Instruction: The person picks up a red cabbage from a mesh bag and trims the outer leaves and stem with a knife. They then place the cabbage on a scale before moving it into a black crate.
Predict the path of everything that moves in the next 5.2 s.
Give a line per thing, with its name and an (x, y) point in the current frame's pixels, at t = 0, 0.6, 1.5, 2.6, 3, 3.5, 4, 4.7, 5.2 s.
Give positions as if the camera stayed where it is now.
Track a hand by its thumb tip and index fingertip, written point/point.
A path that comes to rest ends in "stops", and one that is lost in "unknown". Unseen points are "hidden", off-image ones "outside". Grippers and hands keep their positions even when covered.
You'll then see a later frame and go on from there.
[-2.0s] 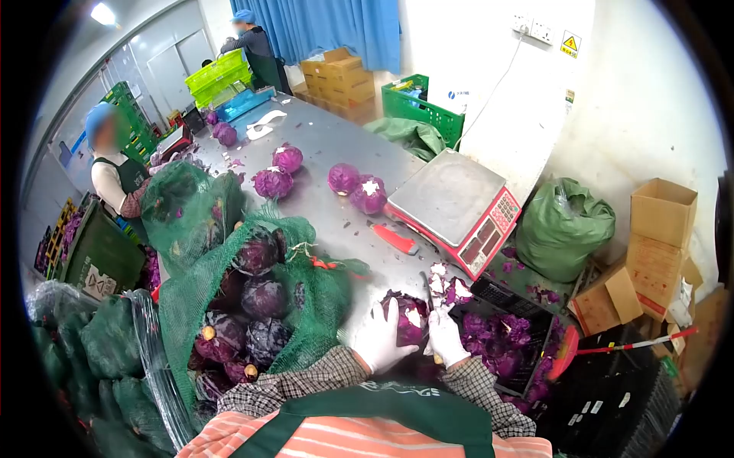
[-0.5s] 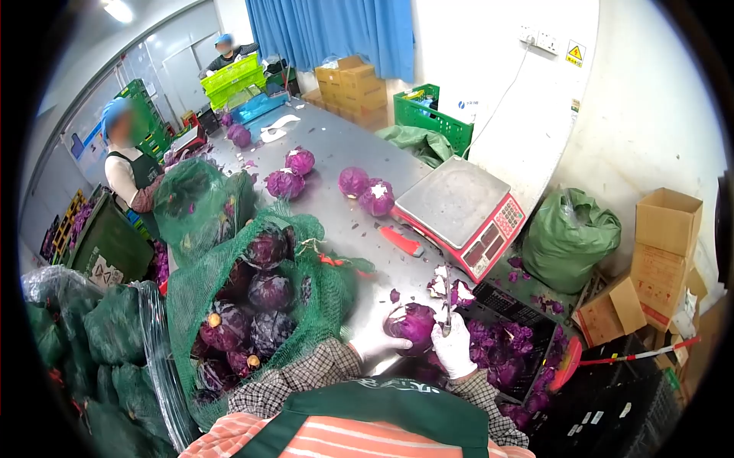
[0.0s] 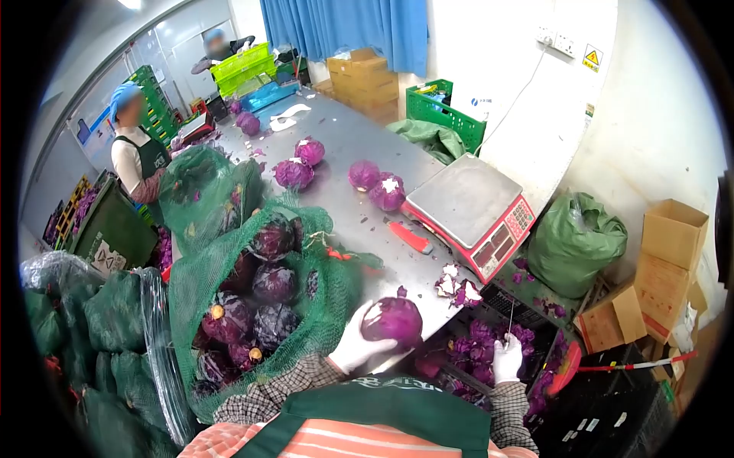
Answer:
trimmed red cabbage: (393, 324) (411, 323) (418, 329) (412, 351) (409, 351) (412, 341) (412, 328) (414, 339) (397, 332)
curved knife with wooden handle: (510, 321) (422, 319) (454, 296) (422, 315) (450, 317) (430, 322) (486, 308) (428, 299) (509, 314)
left hand: (394, 345)/(374, 304) (417, 350)/(397, 297) (411, 356)/(401, 306) (410, 368)/(411, 324) (406, 369)/(405, 325) (413, 355)/(409, 315) (417, 347)/(402, 303) (419, 362)/(413, 311) (402, 355)/(381, 312)
right hand: (500, 341)/(508, 334) (426, 340)/(434, 323) (455, 310)/(452, 311) (416, 339)/(421, 334) (449, 328)/(452, 327) (423, 329)/(427, 323) (462, 328)/(469, 325) (427, 317)/(430, 306) (499, 333)/(505, 329)

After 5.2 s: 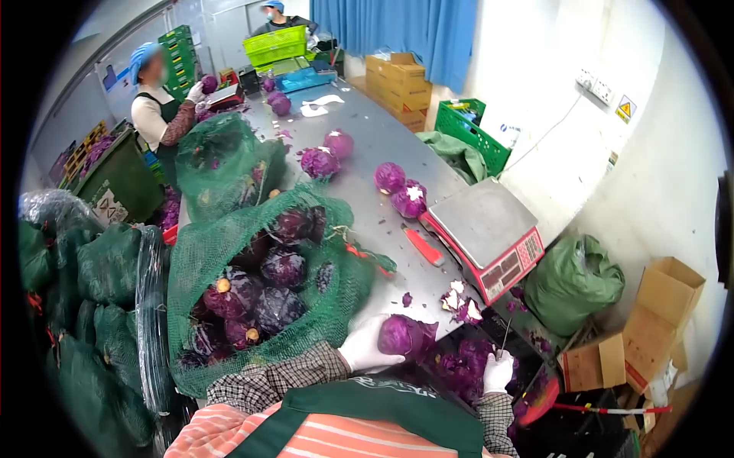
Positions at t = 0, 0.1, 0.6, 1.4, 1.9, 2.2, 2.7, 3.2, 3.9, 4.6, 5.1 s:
trimmed red cabbage: (401, 337) (404, 337) (405, 339) (411, 329) (414, 332) (413, 330) (418, 334) (408, 330) (415, 329) (416, 336) (405, 337)
curved knife with wooden handle: (505, 338) (495, 333) (422, 307) (430, 331) (439, 327) (444, 319) (441, 324) (444, 333) (439, 333) (446, 332) (490, 333)
left hand: (403, 359)/(389, 315) (403, 359)/(391, 316) (407, 362)/(401, 318) (415, 354)/(401, 313) (416, 355)/(403, 316) (418, 355)/(405, 315) (423, 358)/(413, 320) (422, 333)/(389, 309) (435, 342)/(401, 309) (425, 349)/(404, 311) (407, 357)/(398, 309)
right hand: (492, 354)/(497, 352) (475, 346)/(486, 339) (419, 334)/(425, 325) (421, 346)/(432, 328) (430, 343)/(432, 332) (422, 346)/(431, 342) (438, 343)/(441, 343) (423, 349)/(431, 339) (431, 340)/(435, 341) (435, 347)/(434, 346) (473, 354)/(473, 353)

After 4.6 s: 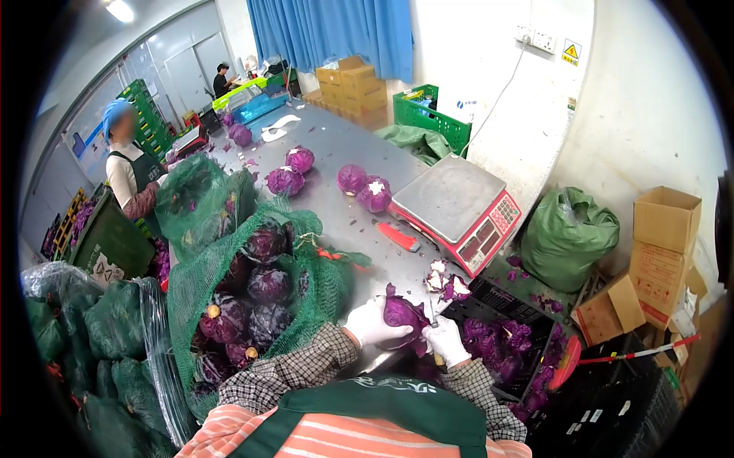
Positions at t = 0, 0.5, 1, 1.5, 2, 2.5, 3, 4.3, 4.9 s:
trimmed red cabbage: (400, 322) (390, 325) (397, 320) (409, 327) (392, 343) (397, 341) (403, 338) (403, 325) (407, 327)
curved knife with wooden handle: (432, 313) (480, 304) (407, 303) (422, 313) (421, 307) (421, 303) (421, 298) (425, 313) (432, 305)
left hand: (411, 333)/(385, 301) (395, 344)/(378, 300) (402, 336)/(395, 301) (407, 347)/(397, 311) (393, 363)/(386, 315) unknown
right hand: (425, 330)/(424, 328) (467, 329)/(468, 328) (409, 335)/(416, 318) (423, 327)/(423, 317) (462, 323)/(471, 310) unknown

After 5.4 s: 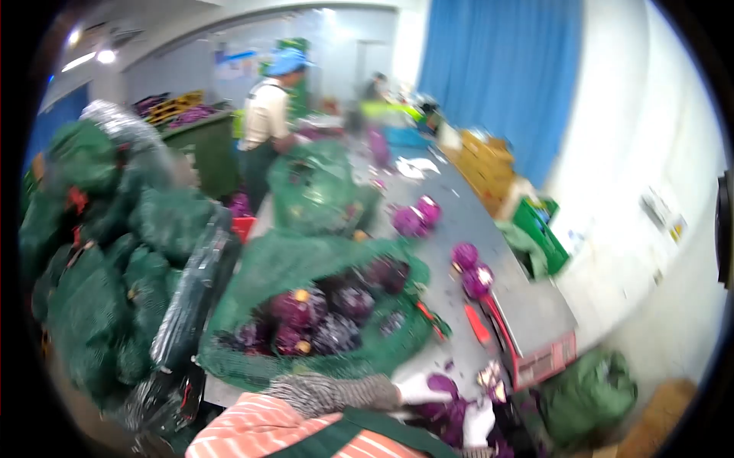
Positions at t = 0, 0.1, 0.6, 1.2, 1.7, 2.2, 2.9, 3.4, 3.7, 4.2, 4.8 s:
trimmed red cabbage: (438, 394) (437, 406) (458, 384) (459, 371) (473, 372) (473, 365) (442, 381) (456, 384) (457, 382) (458, 385) (452, 390)
curved knife with wooden handle: (482, 392) (487, 393) (492, 391) (502, 408) (479, 384) (480, 368) (496, 395) (474, 400) (459, 374) (479, 383) (473, 385)
left hand: (449, 398)/(448, 383) (450, 398)/(446, 388) (446, 403)/(461, 364) (438, 393)/(463, 346) (459, 395)/(477, 342) (472, 382)/(470, 341) (448, 381)/(443, 367) (449, 404)/(457, 357) (452, 401)/(454, 364) (453, 404)/(455, 362) (442, 408)/(457, 368)
right hand: (475, 404)/(481, 399) (479, 406)/(485, 401) (474, 399)/(475, 397) (488, 420)/(492, 418) (471, 387)/(482, 379) (475, 374)/(485, 370) (491, 406)/(479, 405) (470, 407)/(484, 395) (456, 396)/(477, 382) (477, 385)/(475, 385) (449, 394)/(465, 379)

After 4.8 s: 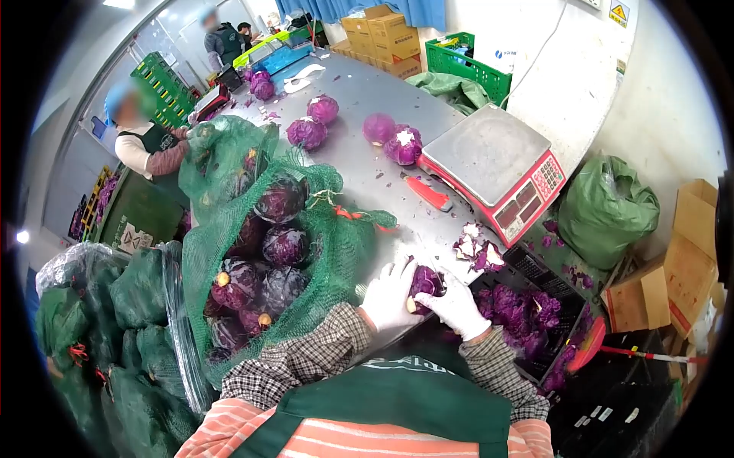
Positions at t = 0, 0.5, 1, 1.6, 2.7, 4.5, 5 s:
trimmed red cabbage: (422, 289) (400, 290) (401, 279) (417, 281) (426, 286) hidden (308, 127)
curved knife with wooden handle: (444, 273) (491, 273) (469, 269) (437, 286) (447, 271) hidden hidden
left hand: (422, 314)/(413, 260) (399, 322)/(388, 262) (387, 257)/(406, 260) (425, 307)/(407, 251) (427, 309)/(414, 261) unknown
right hand: (418, 298)/(434, 267) (481, 301)/(485, 283) (448, 296)/(453, 279) (426, 296)/(438, 270) (451, 280)/(455, 274) unknown

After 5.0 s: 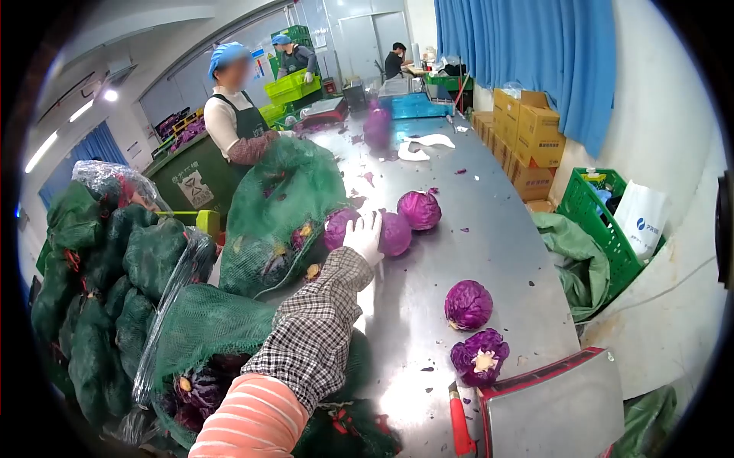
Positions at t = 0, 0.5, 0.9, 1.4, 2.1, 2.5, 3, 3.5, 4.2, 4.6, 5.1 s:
curved knife with wooden handle: hidden hidden outside (234, 435) outside (209, 447) (225, 453) hidden outside outside outside
dark untrimmed red cabbage: hidden hidden hidden (168, 457) (168, 457) outside outside hidden outside outside outside
trimmed red cabbage: (366, 243) (354, 238) (344, 235) stops
green mesh bag of cabbages: (243, 361) (243, 361) (243, 361) (246, 382) (272, 381) (273, 363) stops

